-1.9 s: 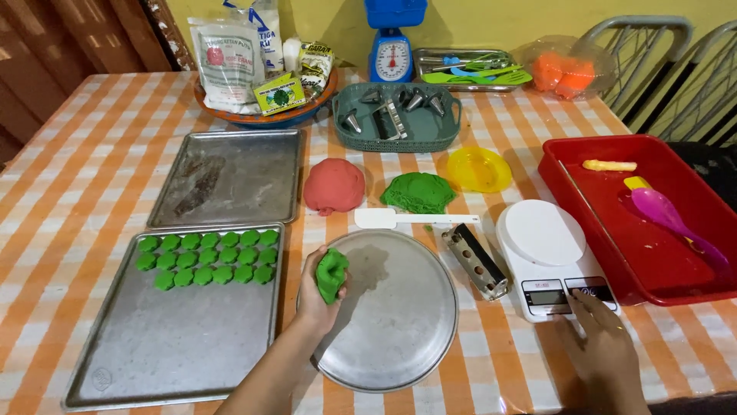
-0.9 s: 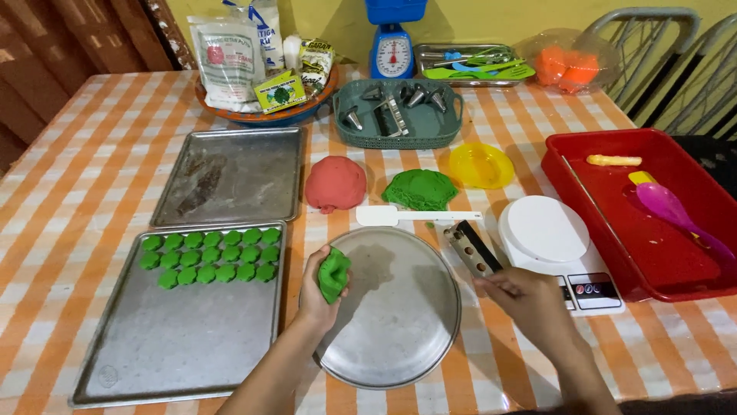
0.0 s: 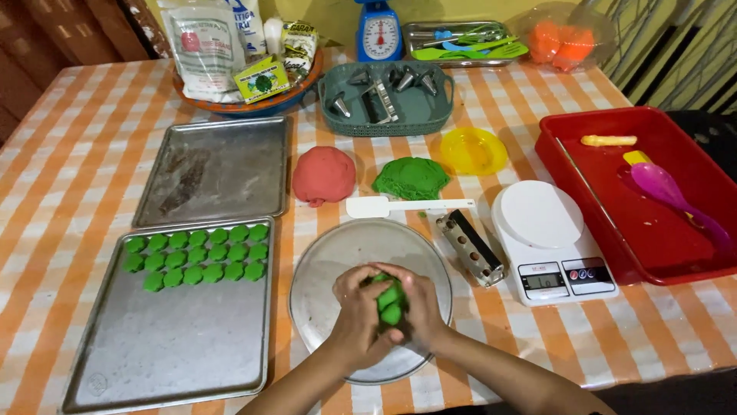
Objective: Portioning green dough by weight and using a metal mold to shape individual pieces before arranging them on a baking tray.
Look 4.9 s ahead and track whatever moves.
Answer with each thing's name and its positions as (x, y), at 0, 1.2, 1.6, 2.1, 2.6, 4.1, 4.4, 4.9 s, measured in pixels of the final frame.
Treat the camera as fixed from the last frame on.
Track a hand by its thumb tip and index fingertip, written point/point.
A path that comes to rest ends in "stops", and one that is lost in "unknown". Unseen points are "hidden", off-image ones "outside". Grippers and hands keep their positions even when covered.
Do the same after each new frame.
kneaded lump of green dough: (388, 300) (555, 216) (559, 215) (556, 207) (554, 205) (534, 220) stops
metal cookie press mold with holes: (470, 247) (470, 247) (470, 247) (470, 247) (470, 247) (320, 242) (301, 239) (304, 239)
round metal plate: (370, 300) (370, 300) (370, 300) (370, 300) (370, 300) (380, 310) (394, 316) (391, 315)
left hand: (398, 335)/(398, 286) (400, 319)/(393, 299) (399, 313)/(393, 300) (397, 313)/(392, 302) (397, 313)/(393, 301) (368, 292)/(339, 269) (382, 305)/(355, 270) (381, 304)/(356, 266)
right hand: (407, 279)/(370, 267) (596, 187)/(569, 218) (592, 184)/(581, 219) (543, 205)/(553, 192) (534, 211)/(559, 181) (337, 233)/(319, 227) (312, 226)/(296, 229) (387, 216)/(375, 204)

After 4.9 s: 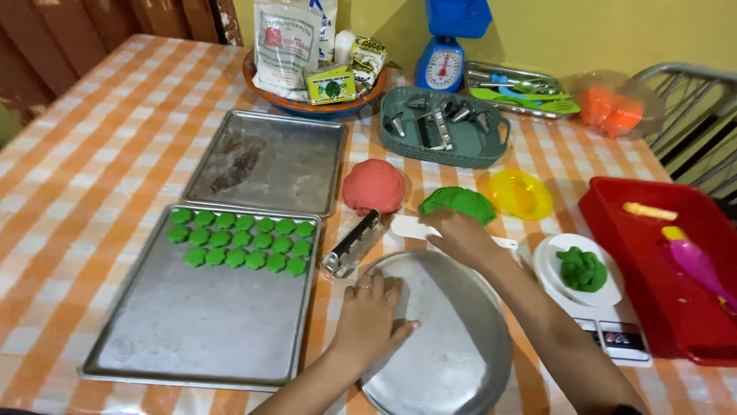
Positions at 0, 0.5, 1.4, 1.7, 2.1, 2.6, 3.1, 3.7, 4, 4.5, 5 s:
white plastic spatula: (451, 234) (462, 223) (480, 159) (474, 166) (486, 177) (482, 184) (480, 183) (500, 194) (503, 197) (497, 157) (475, 166)
left hand: (417, 324)/(397, 280) (415, 323)/(396, 282) (413, 325)/(395, 289) (413, 322)/(395, 285) (415, 323)/(393, 281) (415, 322)/(395, 280) (446, 315)/(430, 273) (432, 231)/(437, 194) (417, 220)/(431, 198) (416, 220)/(423, 204) (416, 220)/(420, 212)
right hand: (432, 238)/(421, 223) (459, 231)/(453, 221) (452, 179)/(449, 187) (451, 183)/(447, 196) (453, 193)/(450, 204) (452, 201)/(451, 211) (450, 205)/(453, 217) (463, 213)/(463, 221) (463, 213)/(469, 224) (451, 176)/(453, 188) (441, 183)/(438, 194)

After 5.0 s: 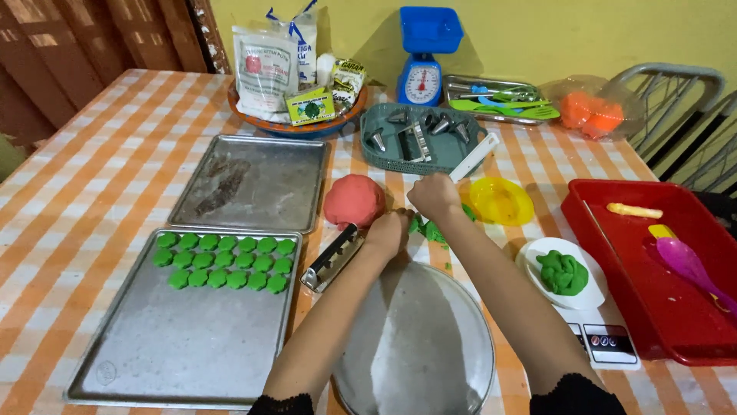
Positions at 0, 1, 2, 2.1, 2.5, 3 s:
white plastic spatula: (456, 175) (481, 202) (459, 224) (460, 228) (454, 243) (500, 252)
small piece of green dough: hidden (416, 231) (401, 311) (403, 313) (404, 322) (404, 322)
left hand: (402, 231)/(406, 223) (394, 239)/(402, 233) (397, 323)/(405, 295) (396, 324)/(407, 298) (405, 315)/(403, 303) (396, 290)/(398, 291)
right hand: (426, 194)/(424, 204) (447, 218)/(449, 230) (409, 227)/(419, 226) (409, 223)/(417, 225) (410, 236)/(414, 247) (428, 253)/(439, 240)

